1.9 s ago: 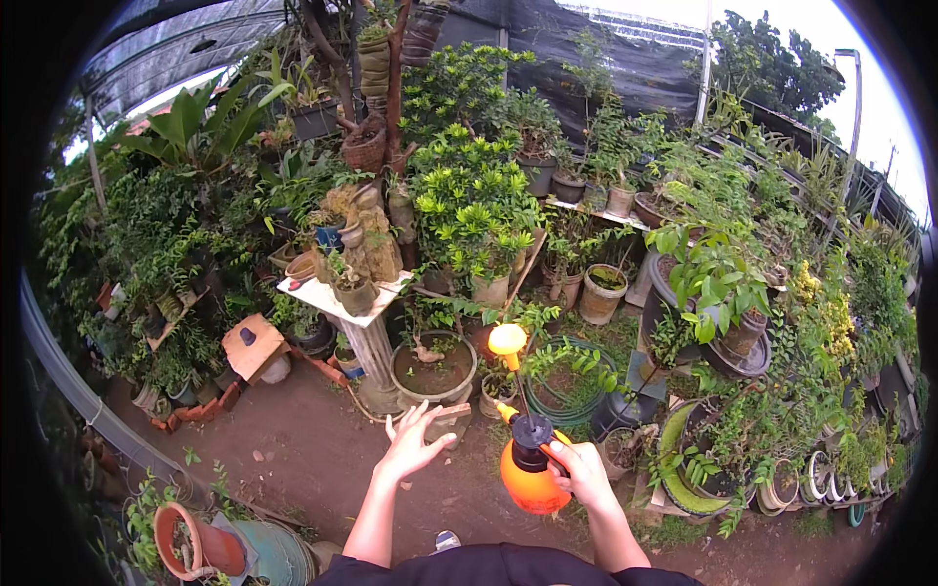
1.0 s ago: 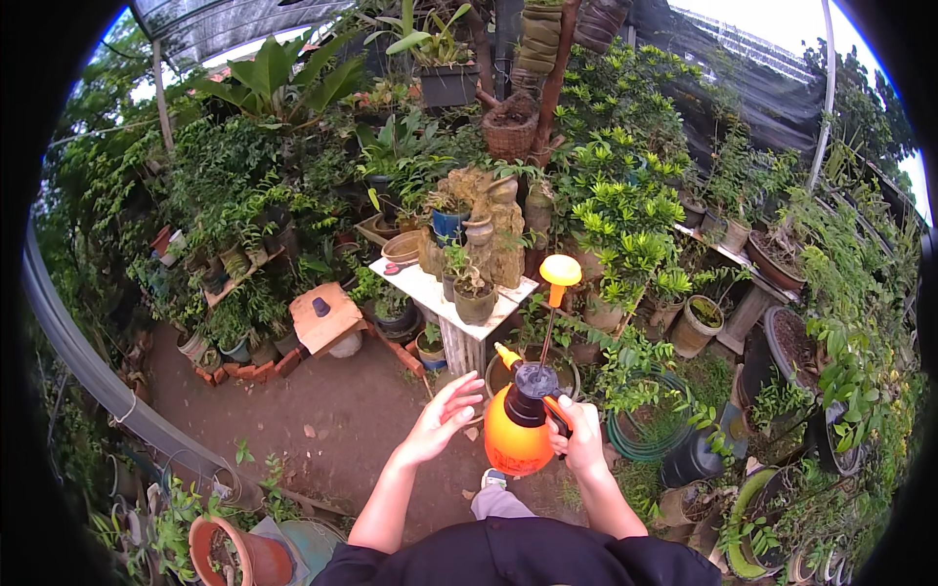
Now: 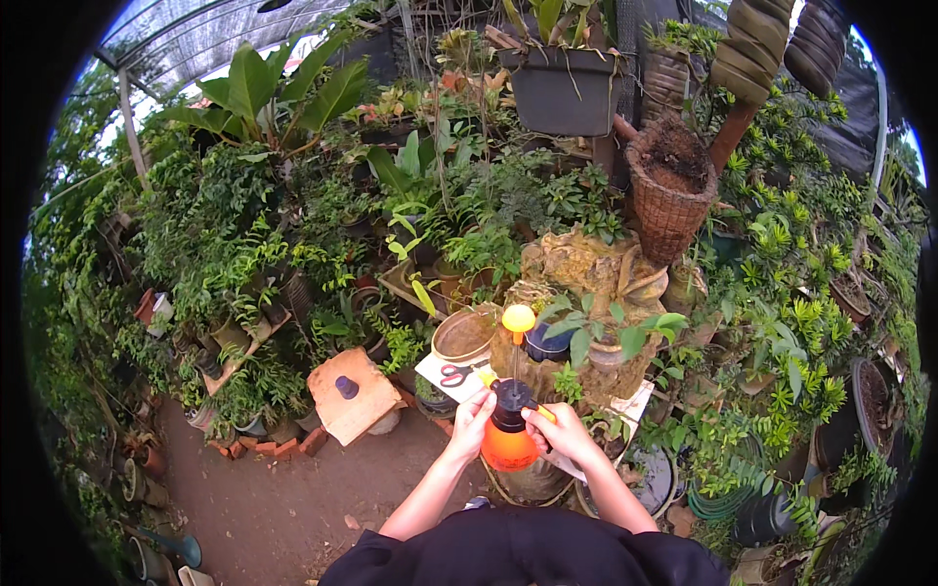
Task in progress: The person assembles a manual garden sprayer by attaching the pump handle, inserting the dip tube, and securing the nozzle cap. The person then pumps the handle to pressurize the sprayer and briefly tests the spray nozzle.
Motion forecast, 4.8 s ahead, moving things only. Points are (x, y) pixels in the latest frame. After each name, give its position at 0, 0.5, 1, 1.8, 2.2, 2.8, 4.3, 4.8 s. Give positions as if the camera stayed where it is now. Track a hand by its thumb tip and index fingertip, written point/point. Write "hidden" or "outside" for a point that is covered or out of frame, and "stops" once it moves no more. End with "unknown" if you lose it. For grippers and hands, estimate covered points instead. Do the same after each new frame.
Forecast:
orange sprayer bottle: (509, 444) (482, 396) (488, 397) (490, 394) (484, 391) (481, 390) (489, 389) (489, 397)
black sprayer pump head with orange plunger and dip tube: (511, 401) (494, 364) (498, 365) (498, 359) (493, 358) stops
left hand: (492, 397)/(505, 390) (478, 360)/(488, 360) (479, 353)/(480, 345) (474, 349)/(479, 339) (471, 349)/(478, 340) (465, 347)/(471, 340) (498, 387)/(483, 351) (503, 392)/(485, 348)
right hand: (524, 411)/(530, 430) (498, 373)/(512, 391) (483, 280)/(495, 250) (508, 310)/(515, 308) (510, 355)/(505, 369) (502, 352)/(508, 368) (486, 313)/(504, 304) (474, 364)/(508, 346)

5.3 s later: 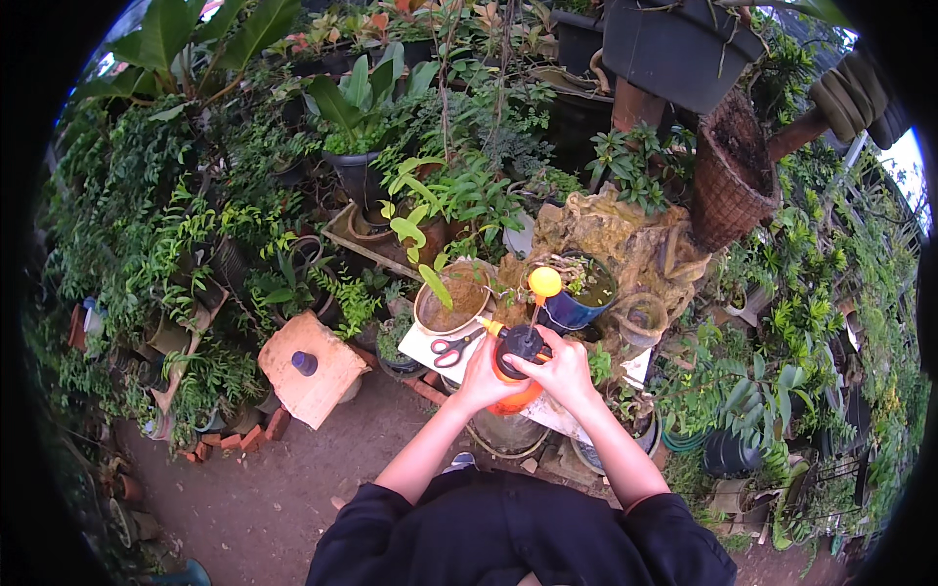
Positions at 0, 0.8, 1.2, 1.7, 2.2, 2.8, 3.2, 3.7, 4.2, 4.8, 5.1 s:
left hand: (530, 383)/(508, 336) (520, 406)/(510, 352) (526, 392)/(507, 340) (524, 390)/(511, 345) (534, 378)/(507, 337) (532, 373)/(504, 330) (527, 381)/(516, 338) (531, 378)/(507, 332) (525, 372)/(504, 325) (522, 384)/(523, 346) (517, 386)/(520, 344)

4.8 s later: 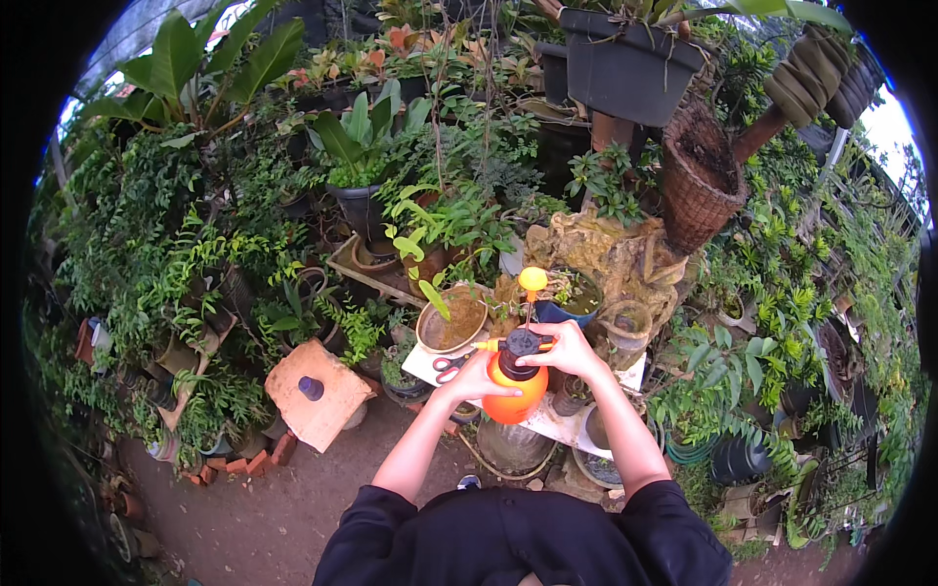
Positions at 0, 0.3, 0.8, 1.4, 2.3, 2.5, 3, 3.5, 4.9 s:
left hand: (519, 394)/(519, 359) (515, 396)/(517, 358) (530, 395)/(518, 356) (526, 389)/(518, 363) (529, 393)/(501, 346) (532, 392)/(497, 352) (512, 384)/(467, 340) (508, 404)/(506, 369) (514, 388)/(497, 353)

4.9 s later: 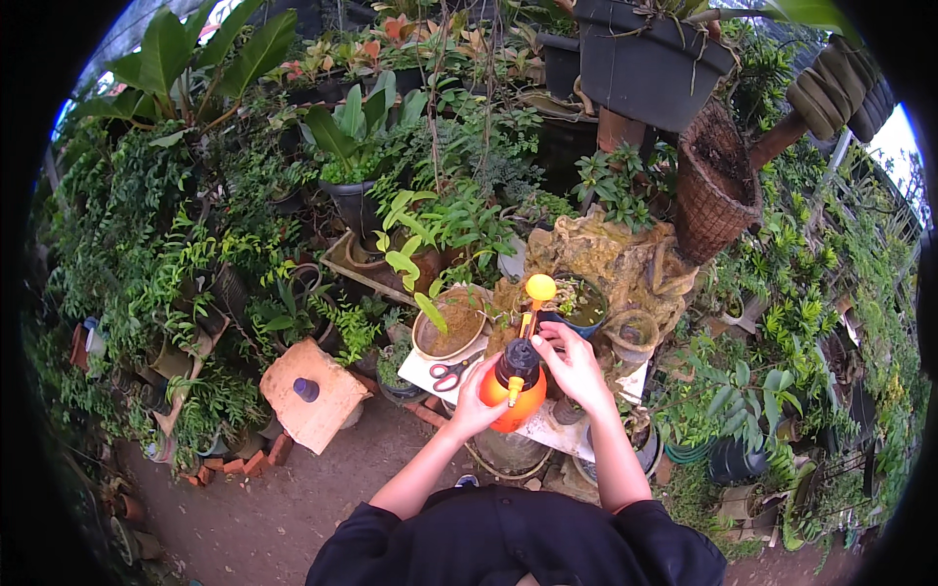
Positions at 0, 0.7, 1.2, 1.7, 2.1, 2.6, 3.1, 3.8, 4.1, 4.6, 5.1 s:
black sprayer pump head with orange plunger and dip tube: (519, 360) (521, 359) (521, 359) (520, 361) (519, 361) (519, 361) (532, 367) (530, 367) (528, 366) (529, 368) (544, 330)
left hand: (514, 398)/(497, 362) (525, 409)/(492, 363) (520, 423)/(503, 389) (512, 420)/(509, 413) (504, 396)/(491, 353) (520, 400)/(503, 355) (531, 409)/(508, 362) (509, 445)/(513, 420) (494, 435)/(487, 403) (520, 423)/(514, 405) (520, 399)/(490, 342)
right hand: (534, 342)/(542, 326) (537, 378)/(539, 331) (550, 350)/(543, 330) (537, 386)/(549, 341) (554, 353)/(562, 325) (532, 391)/(538, 338) (521, 392)/(557, 332) (531, 392)/(568, 357) (513, 389)/(555, 347) (549, 383)/(551, 345) (569, 338)/(568, 309)

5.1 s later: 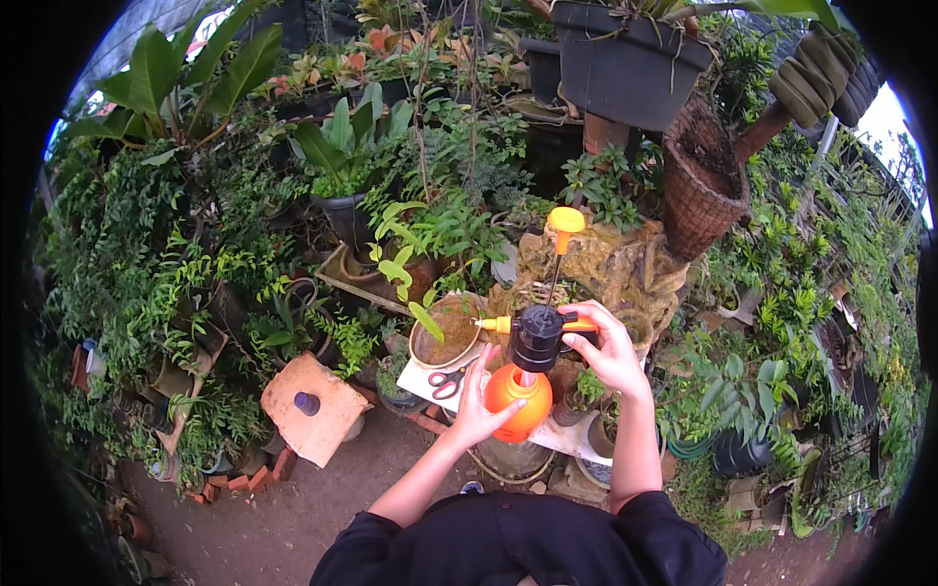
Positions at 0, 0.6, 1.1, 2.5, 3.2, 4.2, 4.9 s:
orange sprayer bottle: (517, 404) (518, 407) (514, 403) (514, 403) (520, 407) (534, 321) (541, 295)
black sprayer pump head with orange plunger and dip tube: (538, 334) (631, 272) (625, 283) (548, 397) (404, 427) (410, 420) (428, 419)
left hand: (519, 403)/(487, 348) (518, 380)/(505, 340) (459, 342)/(454, 309) (552, 452)/(550, 427) (287, 445)/(314, 417) (363, 415)/(375, 406) (404, 412)/(412, 403)
right hand: (564, 340)/(561, 311) (664, 282)/(668, 261) (654, 301)/(652, 289) (561, 394)/(561, 371) (530, 411)/(541, 363) (514, 407)/(536, 377) (521, 418)/(556, 375)

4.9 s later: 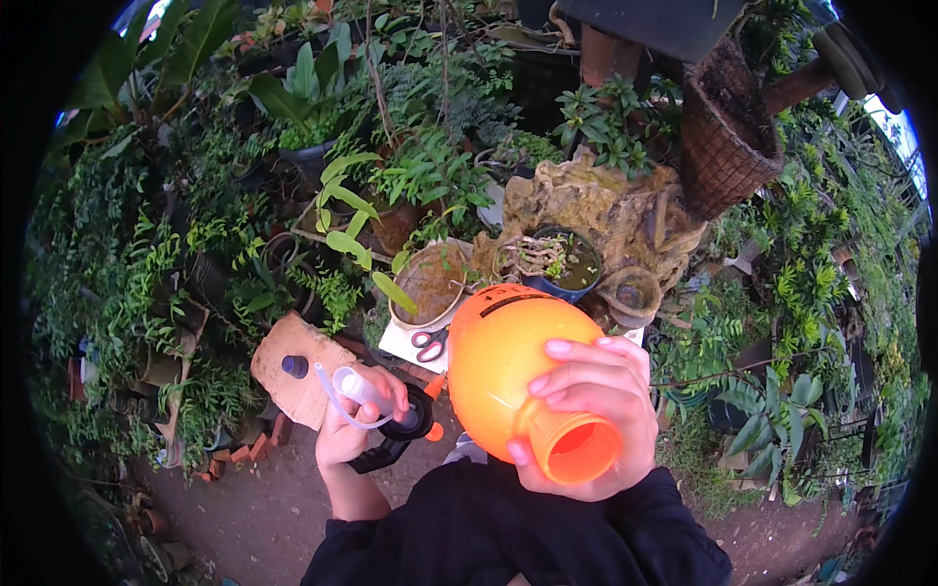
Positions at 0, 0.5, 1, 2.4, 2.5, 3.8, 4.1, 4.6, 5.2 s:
orange sprayer bottle: (525, 375) (494, 381) (496, 367) stops
black sprayer pump head with orange plunger and dip tube: (403, 413) (407, 413) (417, 437) (407, 418) (408, 412) (454, 424) (483, 422) (438, 417) (476, 432)
left hand: (373, 410)/(384, 393) (397, 435)/(381, 393) (444, 455)/(411, 451) (233, 401)/(251, 389) (236, 398)/(254, 386) (311, 431)/(284, 396) (356, 427)/(311, 398) (263, 437)/(261, 406) (306, 444)/(321, 409)
right hand: (505, 437)/(550, 397) (502, 371)/(517, 343) (497, 358)/(511, 337) (520, 409)/(508, 418) (526, 406)/(516, 417) (533, 388)/(526, 397) (529, 382)/(519, 389) (567, 383)/(561, 397) (525, 390)/(519, 407)

